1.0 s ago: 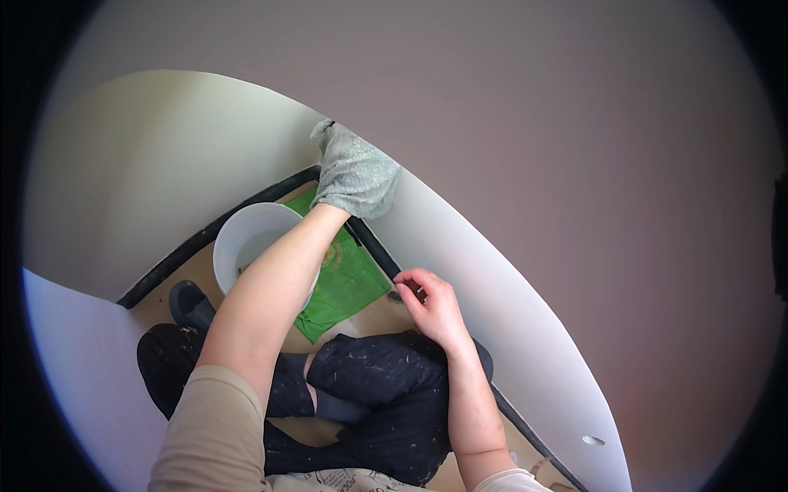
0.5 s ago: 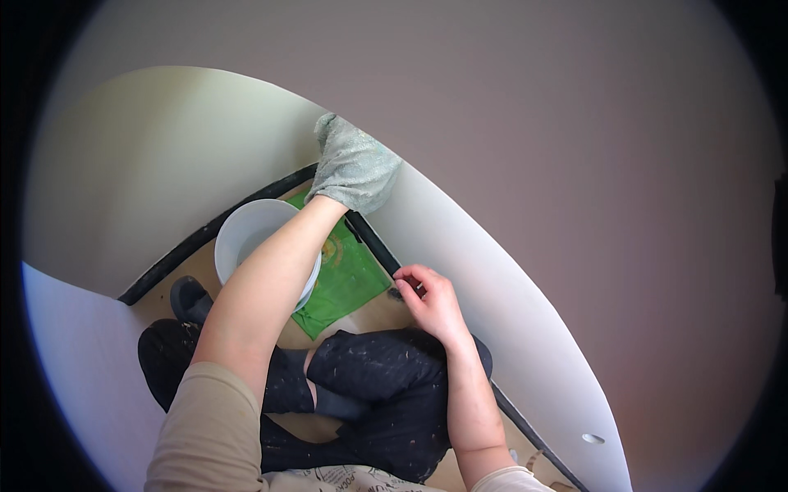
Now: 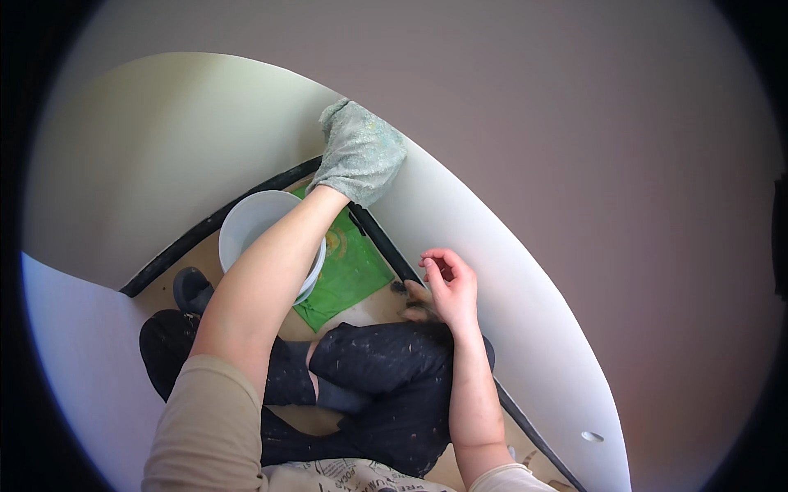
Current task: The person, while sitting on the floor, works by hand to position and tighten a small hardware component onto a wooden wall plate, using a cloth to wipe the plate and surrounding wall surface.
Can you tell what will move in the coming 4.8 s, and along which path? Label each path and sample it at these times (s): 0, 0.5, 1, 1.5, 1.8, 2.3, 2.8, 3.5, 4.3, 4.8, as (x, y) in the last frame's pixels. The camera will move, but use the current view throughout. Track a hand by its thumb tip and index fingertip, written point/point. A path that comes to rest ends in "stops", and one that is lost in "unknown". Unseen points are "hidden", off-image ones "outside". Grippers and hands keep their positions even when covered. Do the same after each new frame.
grey-green cloth: (362, 154) (363, 154) (360, 152) (360, 152) (360, 149) (355, 154) (361, 152) (360, 154) (354, 158) (369, 204)
left hand: (387, 144)/(384, 135) (381, 145)/(375, 140) (376, 147)/(374, 137) (375, 146)/(375, 134) (379, 153)/(378, 141) (384, 151)/(380, 140) (378, 146)/(376, 135) (379, 148)/(377, 139) (375, 154)/(377, 144) (390, 187)/(386, 175)
right hand: (426, 263)/(423, 259) (412, 278)/(408, 279) (398, 301)/(398, 295) (394, 301)/(399, 291) (391, 303)/(397, 296) (392, 307)/(402, 304) (396, 308)/(405, 309) (389, 303)/(390, 290) (386, 306)/(384, 294) (392, 304)/(390, 293)

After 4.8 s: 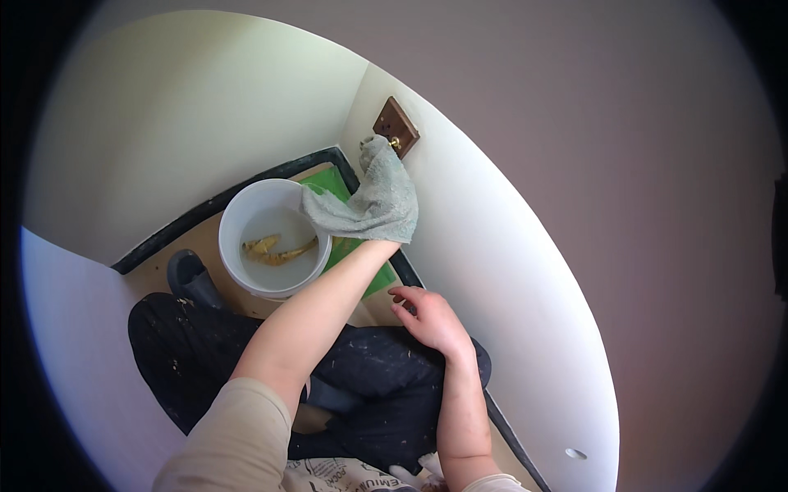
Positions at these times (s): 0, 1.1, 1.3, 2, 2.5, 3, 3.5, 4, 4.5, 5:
grey-green cloth: (379, 200) (355, 195) (364, 181) (363, 180) (359, 158) (382, 190) (380, 159) (364, 269) (246, 365) (224, 369)
left hand: (403, 185)/(400, 173) (379, 185)/(379, 164) (388, 174)/(376, 145) (387, 155)/(377, 142) (374, 147)/(371, 130) (400, 167)/(394, 159) (396, 160)/(391, 155) (389, 269)/(390, 262) (217, 368)/(223, 330) (231, 364)/(227, 337)
right hand: (396, 306)/(394, 294) (390, 308)/(387, 296) (393, 310)/(390, 297) (388, 310)/(384, 298) (380, 310)/(376, 298) (391, 311)/(387, 299) (384, 306)/(383, 294) (395, 299)/(392, 286) (242, 418)/(241, 364) (385, 293)/(392, 292)

